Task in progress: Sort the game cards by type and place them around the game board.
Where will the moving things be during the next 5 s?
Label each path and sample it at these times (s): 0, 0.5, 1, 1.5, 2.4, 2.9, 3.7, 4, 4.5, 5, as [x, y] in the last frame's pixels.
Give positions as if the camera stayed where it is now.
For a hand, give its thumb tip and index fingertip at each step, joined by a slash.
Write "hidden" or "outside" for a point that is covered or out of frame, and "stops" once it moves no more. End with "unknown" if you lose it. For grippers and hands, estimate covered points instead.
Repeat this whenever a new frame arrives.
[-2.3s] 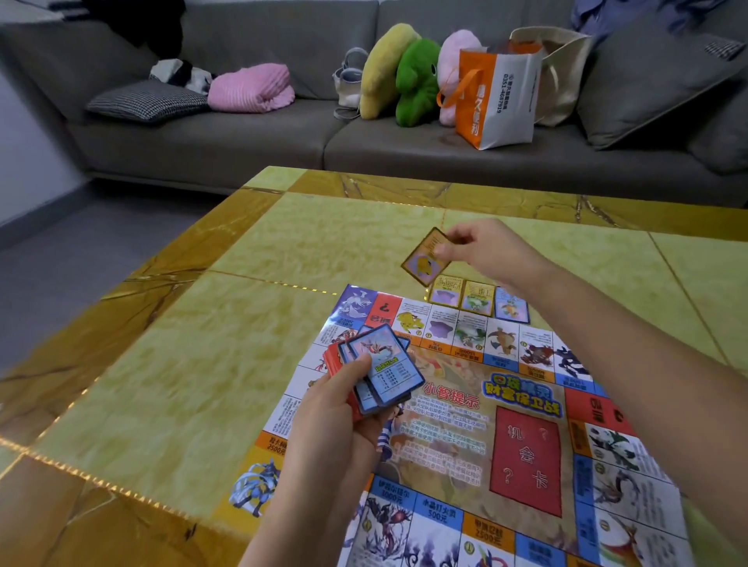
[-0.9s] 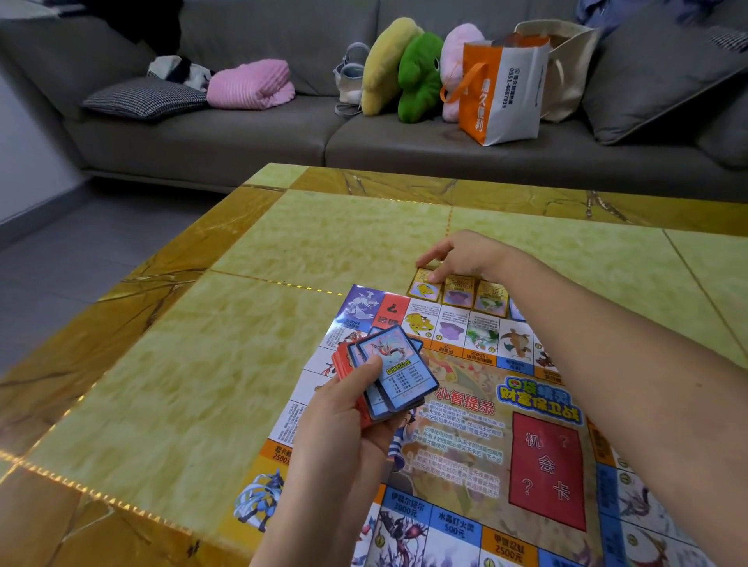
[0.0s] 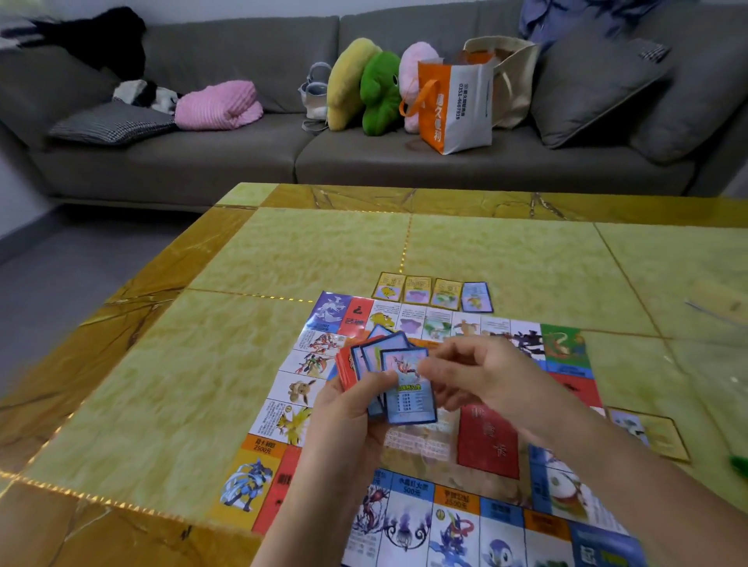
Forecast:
stack of game cards: [368, 372] [435, 402] [445, 417] [387, 386] [372, 380] [366, 377] [354, 372] [354, 372] [351, 369] [357, 374]
blue card with pink serpent: [408, 385] [495, 418] [505, 440] [439, 393] [423, 383] [418, 378] [408, 372] [408, 373] [406, 370] [413, 373]
blue card with red-gold bird: hidden [449, 401] [461, 414] [401, 377] [384, 372] [378, 368] [368, 361] [369, 361] [366, 357] [371, 360]
left hand: [402, 375]/[400, 361] [454, 401]/[453, 390] [486, 440]/[474, 414] [425, 398]/[407, 377] [406, 386]/[392, 374] [402, 383]/[385, 371] [389, 373]/[381, 360] [387, 372]/[380, 361] [388, 376]/[379, 359] [392, 376]/[382, 359]
right hand: [416, 368]/[417, 375] [496, 406]/[492, 428] [508, 419]/[502, 448] [487, 291]/[463, 280] [463, 300]/[454, 287] [465, 299]/[459, 276] [439, 303]/[436, 282] [432, 289]/[429, 271] [412, 293]/[422, 274] [434, 273]/[417, 304]

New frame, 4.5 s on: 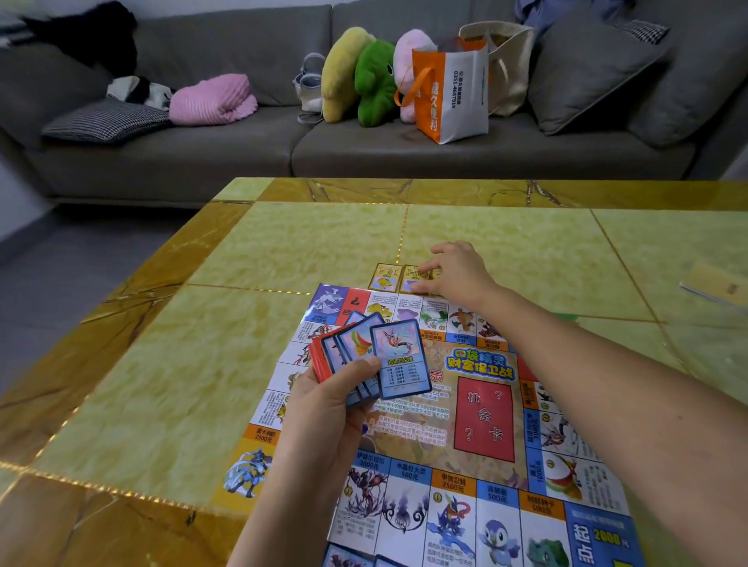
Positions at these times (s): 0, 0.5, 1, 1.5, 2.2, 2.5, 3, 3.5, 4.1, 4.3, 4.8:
stack of game cards: [347, 358] [353, 363] [326, 370] [276, 403] [435, 462] [465, 475] [491, 483] stops
blue card with pink serpent: [401, 358] [408, 360] [456, 376] [537, 399] [684, 430] [686, 452] [720, 457] [670, 467] [662, 476] [662, 469] [663, 462]
blue card with red-gold bird: [361, 346] [367, 349] [337, 364] [294, 394] [465, 462] [495, 482] [522, 489] [518, 486] [520, 488] stops
left hand: [383, 364]/[375, 348] [388, 363]/[378, 347] [346, 370]/[352, 367] [289, 395]/[290, 391] [459, 471]/[446, 446] [493, 493]/[476, 466] [559, 528]/[489, 464] [567, 553]/[476, 461] outside/[477, 468] outside/[478, 472] outside/[476, 471]
right hand: [409, 283]/[418, 264] [428, 261]/[412, 293] [462, 364]/[452, 374] [557, 390]/[545, 402] [713, 426]/[700, 429] [718, 455]/[701, 453] [745, 459]/[719, 456] [685, 441]/[664, 435] [680, 486]/[657, 451] [682, 484]/[659, 449] [677, 475]/[679, 449]

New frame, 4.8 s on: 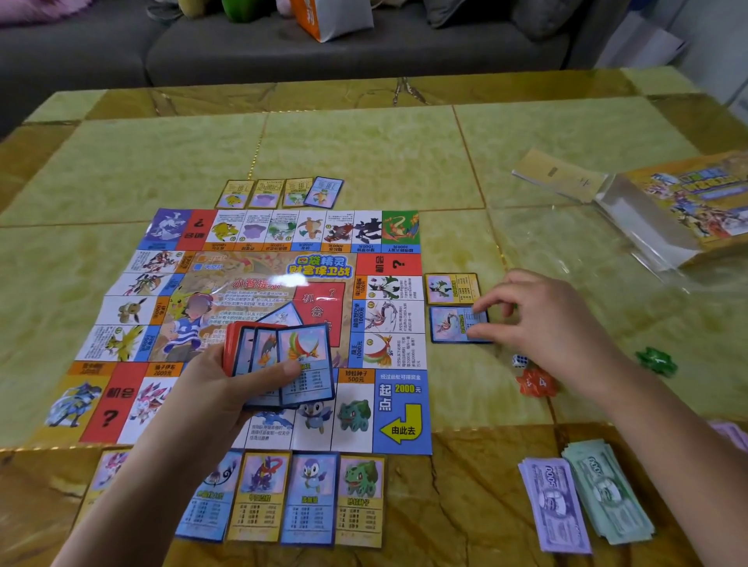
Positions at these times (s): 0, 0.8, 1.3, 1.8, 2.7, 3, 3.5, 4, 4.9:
stack of game cards: [278, 361] [279, 360] [293, 375] [300, 376] [270, 362] [273, 362] [276, 362] [294, 366] [296, 364]
blue card with red-gold bird: [306, 364] [307, 363] [335, 375] [448, 321] [463, 367] [464, 370] [461, 360] hidden hidden
blue card with orange fire dragon: hidden hidden hidden [302, 387] [276, 370] [278, 371] [279, 369] [298, 372] [324, 355]
left hand: [305, 419]/[290, 359] [307, 406]/[290, 356] [328, 384]/[324, 364] [324, 381]/[325, 361] [291, 364]/[293, 343] [293, 365]/[292, 346] [296, 363]/[295, 348] [317, 366]/[322, 349] [296, 371]/[325, 360]
right hand: [465, 332]/[470, 311] [461, 322]/[484, 322] [342, 382]/[350, 387] [454, 320]/[447, 311] [457, 367]/[470, 347] [457, 369]/[476, 352] [456, 360]/[478, 346] [340, 375]/[379, 362] [349, 360]/[355, 345]

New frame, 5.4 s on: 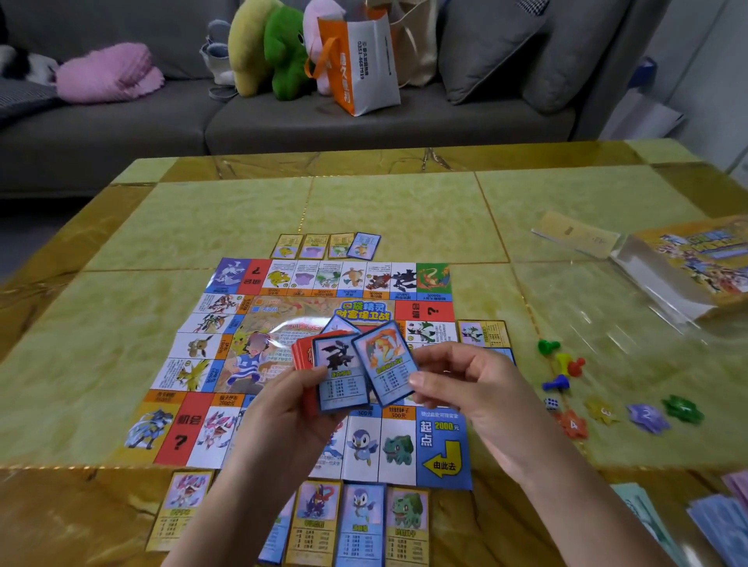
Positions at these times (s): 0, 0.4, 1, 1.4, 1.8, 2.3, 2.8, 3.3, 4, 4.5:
stack of game cards: [335, 372] [326, 366] [323, 365] [320, 363] [320, 364] [318, 361] [303, 365] [315, 363] [304, 359] [303, 359]
blue card with orange fire dragon: [388, 364] [435, 336] [439, 236] [434, 247] [431, 250] [428, 249] stops
blue card with black creature: [341, 372] [332, 369] [328, 370] [326, 370] [325, 369] [329, 363] [352, 362] [421, 241] [402, 244] [405, 249]
left hand: [326, 367]/[330, 370] [318, 364]/[316, 363] [319, 361]/[336, 347] [318, 359]/[334, 340] [315, 363]/[334, 342] [317, 363]/[327, 353] [327, 367]/[339, 354] [312, 365]/[326, 353] [300, 362]/[316, 349] [300, 360]/[319, 349]
right hand: [408, 383]/[406, 364] [447, 336]/[443, 336] [438, 235]/[442, 221] [431, 246]/[431, 234] [429, 248]/[431, 236] [396, 229]/[396, 238] [343, 373]/[358, 377] [421, 234]/[418, 237] [397, 243]/[392, 232] [399, 248]/[394, 233]

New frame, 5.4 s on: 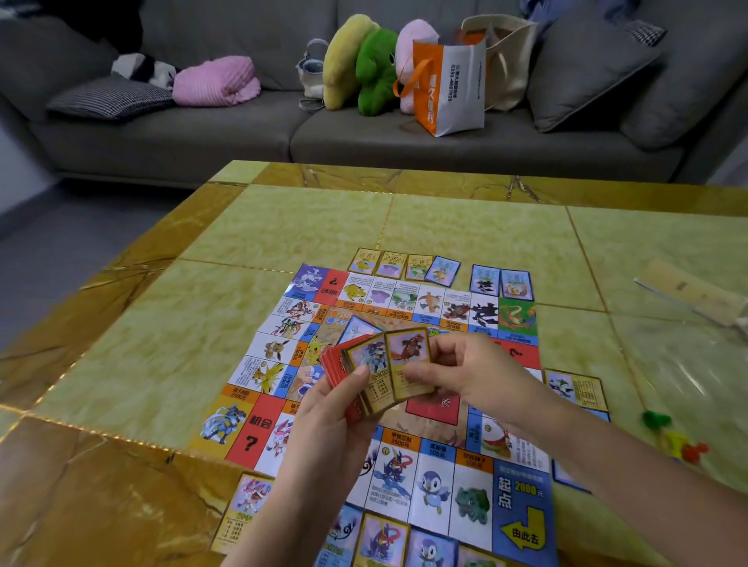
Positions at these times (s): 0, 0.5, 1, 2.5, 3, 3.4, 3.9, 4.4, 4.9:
yellow card with red creature: [410, 361] [508, 236] [460, 249] [460, 272] [449, 271] [456, 270] [460, 276] hidden hidden
right hand: [402, 373]/[401, 371] [506, 224]/[507, 225] [465, 252]/[468, 258] [464, 263]/[467, 266] [450, 261]/[456, 260] [456, 262]/[461, 260] [460, 270]/[468, 261] [413, 267]/[417, 255] [409, 267]/[411, 254]

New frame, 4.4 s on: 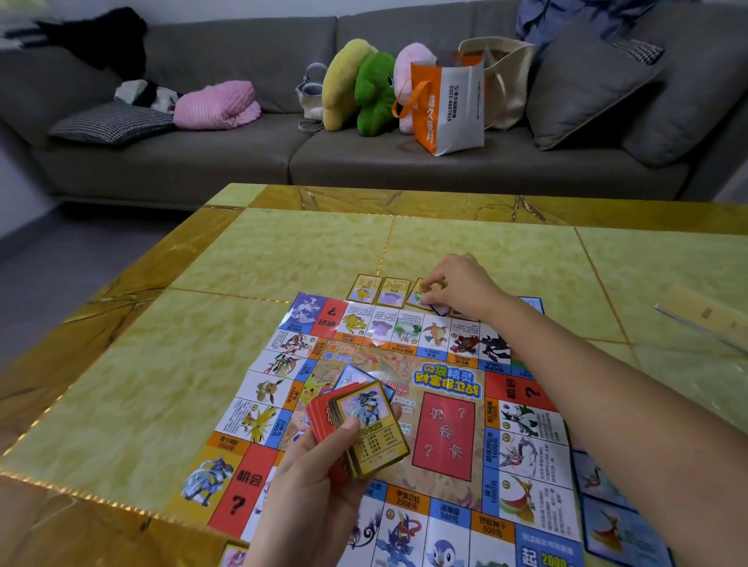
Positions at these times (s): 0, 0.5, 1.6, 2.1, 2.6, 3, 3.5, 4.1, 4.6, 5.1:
stack of game cards: [361, 429] [362, 429] [362, 429] [362, 292] [398, 279] [397, 281] [395, 281] [429, 280] [427, 288] [427, 289]
left hand: [366, 429]/[376, 411] [368, 432]/[376, 411] [369, 431]/[378, 411] [365, 291]/[376, 281] [397, 275]/[399, 276] [398, 279]/[402, 280] [395, 279]/[401, 284] [429, 277]/[432, 278] [428, 287]/[430, 290] [429, 287]/[434, 290]
right hand: [417, 295]/[420, 282] [412, 295]/[414, 281] [432, 305]/[439, 289] [435, 291]/[447, 275] [429, 301]/[448, 285] [435, 303]/[445, 279] [438, 305]/[436, 280] [470, 308]/[466, 278] [468, 313]/[470, 287] [470, 314]/[472, 291]

